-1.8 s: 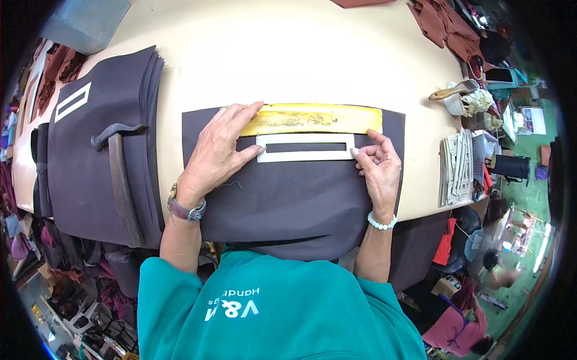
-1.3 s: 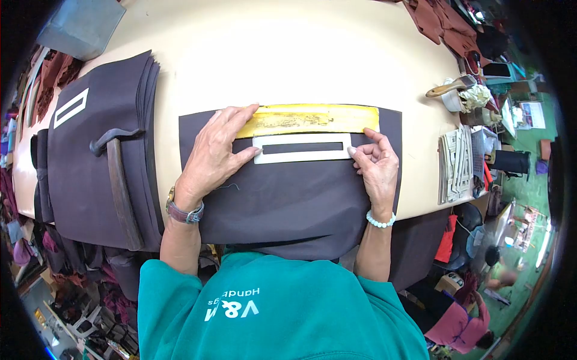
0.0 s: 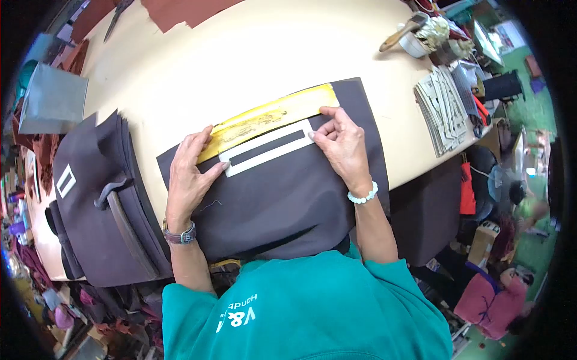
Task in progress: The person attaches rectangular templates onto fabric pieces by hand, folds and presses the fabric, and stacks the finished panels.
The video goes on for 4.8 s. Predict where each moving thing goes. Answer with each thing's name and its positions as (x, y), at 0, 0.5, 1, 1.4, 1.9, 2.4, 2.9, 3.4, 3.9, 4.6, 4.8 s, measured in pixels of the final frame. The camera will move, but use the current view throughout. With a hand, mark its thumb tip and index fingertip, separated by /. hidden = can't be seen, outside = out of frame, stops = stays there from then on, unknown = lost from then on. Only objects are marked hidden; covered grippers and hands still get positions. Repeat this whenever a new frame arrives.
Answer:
yellow ruler strip: (268, 118) (260, 122) (260, 122) (260, 122) (260, 122) (283, 106) (389, 90) stops
dark fabric panel: (275, 184) (275, 184) (275, 184) (275, 184) (275, 184) (275, 184) (279, 180) (127, 285) (115, 245) (118, 217) (116, 221)
white rectangular frame template: (267, 148) (267, 146) (270, 144) (267, 143) (265, 145) (265, 145) (262, 149) (83, 284) (58, 203) (85, 195) (83, 196)
left hand: (223, 166)/(212, 125) (231, 170)/(236, 157) (239, 183)/(232, 157) (239, 185)/(233, 162) (232, 197)/(223, 177) (210, 190)/(186, 170) (195, 191)/(181, 175) (84, 345)/(70, 342) (41, 234)/(35, 229) (64, 210)/(58, 213) (62, 212)/(55, 216)
right hand: (315, 133)/(322, 112) (314, 138)/(310, 134) (238, 186)/(245, 144) (316, 137)/(323, 108) (329, 152)/(323, 124) (270, 117)/(270, 103) (355, 128)/(367, 120) (134, 162)/(130, 130) (74, 190)/(69, 145) (96, 187)/(83, 162) (89, 192)/(69, 179)

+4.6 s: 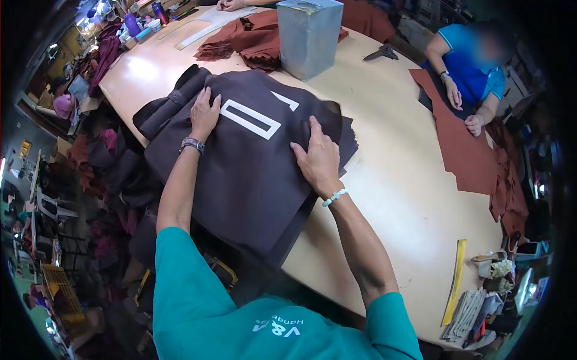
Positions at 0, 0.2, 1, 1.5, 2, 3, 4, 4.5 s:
dark fabric panel: (248, 166) (246, 167) (252, 155) (247, 161) (253, 161) (260, 148) stops
white rectangular frame template: (250, 119) (249, 117) (258, 91) (246, 96) (269, 99) (276, 106) stops
hammer: hidden hidden hidden hidden hidden (304, 197) (275, 194) (275, 194)
left hand: (220, 96)/(207, 87) (217, 94)/(204, 84) (206, 76)/(195, 65) (206, 68)/(202, 59) (252, 77)/(245, 62) (272, 104)/(268, 86) (277, 110)/(271, 89) (273, 108)/(270, 90)
right hand: (297, 146)/(313, 121) (294, 142)/(300, 114) (307, 120)/(311, 114) (322, 119)/(337, 100) (333, 120)/(348, 105) (332, 195)/(335, 193) (405, 223)/(429, 221) (406, 233)/(421, 226)

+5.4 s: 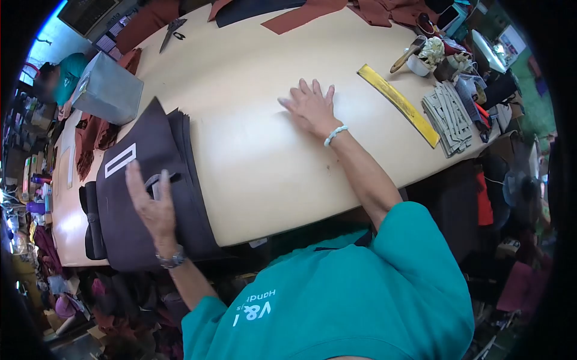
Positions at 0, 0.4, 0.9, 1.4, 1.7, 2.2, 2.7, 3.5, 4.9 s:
dark fabric panel: (446, 202) (446, 202) (446, 202) (446, 202) (463, 216) (466, 220) (468, 215) (467, 203) (463, 215)
left hand: (163, 174)/(135, 160) (267, 185)/(248, 163) (390, 174)/(378, 137) (423, 205)/(436, 193) (385, 179)/(384, 152) (384, 174)/(384, 150) (386, 176)/(385, 151) (384, 177)/(385, 152) (443, 190)/(443, 188)
right hand: (284, 102)/(297, 94) (404, 95)/(407, 100) (431, 134)/(439, 126) (464, 173)/(468, 172) (460, 164)/(459, 166) (463, 170)/(462, 172) (485, 191)/(480, 194) (477, 168)/(470, 176) (454, 200)/(456, 199)

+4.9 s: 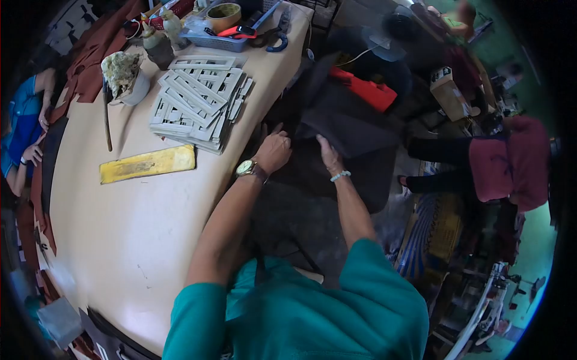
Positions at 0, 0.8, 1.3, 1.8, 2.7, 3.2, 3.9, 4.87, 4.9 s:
yellow ruler strip: (147, 164) (147, 164) (147, 164) (147, 164) (147, 164) (147, 164) (147, 164) (136, 290) (139, 286)
dark fabric panel: (338, 144) (306, 202) (218, 271) (204, 286) (139, 263) (143, 270) (165, 272) (175, 273) (175, 273)
left hand: (286, 150)/(285, 146) (261, 248)/(264, 243) (188, 281)/(188, 271) (153, 303)/(149, 291) (93, 291)/(84, 287) (97, 307)/(84, 310) (166, 288)/(138, 277) (170, 303)/(148, 297) (169, 305)/(149, 300)
right hand: (316, 137)/(319, 131) (300, 122)/(306, 104) (305, 115)/(317, 100) (202, 274)/(170, 261) (112, 266)/(99, 238) (109, 246)/(92, 227) (161, 284)/(146, 257) (114, 272)/(98, 267) (120, 270)/(103, 265)

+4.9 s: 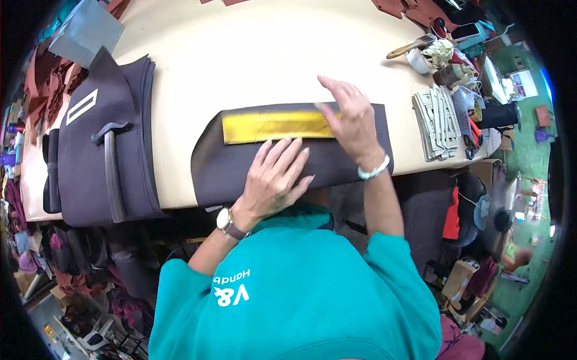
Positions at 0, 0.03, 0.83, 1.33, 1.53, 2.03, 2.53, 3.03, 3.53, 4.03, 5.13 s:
yellow ruler strip: (281, 126) (283, 127) (292, 124) (292, 122) (292, 118) (290, 118) (289, 116) (288, 114) (290, 114) (291, 115) (296, 114)
left hand: (305, 177)/(303, 150) (302, 178)/(301, 153) (247, 158)/(226, 127) (243, 160)/(227, 133) (242, 159)/(228, 131) unknown
right hand: (328, 100)/(329, 77) (327, 105)/(330, 83) (360, 145)/(378, 131) (353, 139)/(362, 123) (346, 140)/(358, 122) (343, 139)/(356, 118) stops

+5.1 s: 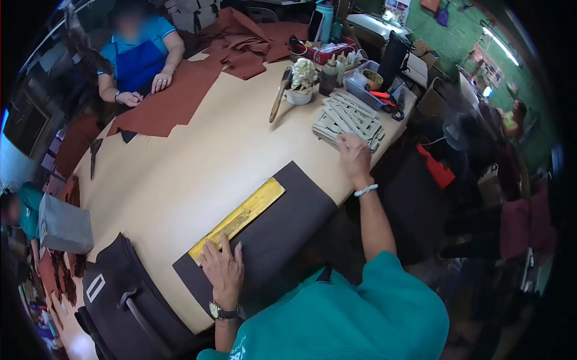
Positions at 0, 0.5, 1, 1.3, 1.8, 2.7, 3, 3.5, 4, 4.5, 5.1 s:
yellow ruler strip: (238, 220) (238, 220) (238, 220) (238, 220) (238, 220) (238, 220) (238, 220) (238, 220) (238, 220) (238, 220) (231, 198)
white rectangular frame template: hidden (357, 125) (294, 169) (256, 236) (251, 238) (250, 239) (249, 238) (244, 238) (242, 241) (247, 236) (247, 236)
left hand: (239, 246)/(222, 235) (239, 246)/(220, 233) (202, 239)/(196, 231) (203, 252)/(192, 232) (218, 262)/(192, 233) (218, 262)/(195, 233) (218, 263)/(196, 234) (226, 269)/(224, 257) (228, 276)/(223, 259) (232, 280)/(228, 264) (208, 288)/(184, 282)
right hand: (338, 139)/(339, 137) (364, 132)/(368, 131) (325, 158)/(328, 136) (270, 213)/(271, 193) (265, 213)/(269, 193) (275, 217)/(279, 197) (275, 216)/(278, 198) (263, 226)/(261, 222) (253, 244)/(259, 214) (266, 249)/(253, 232) (230, 211)/(223, 200)

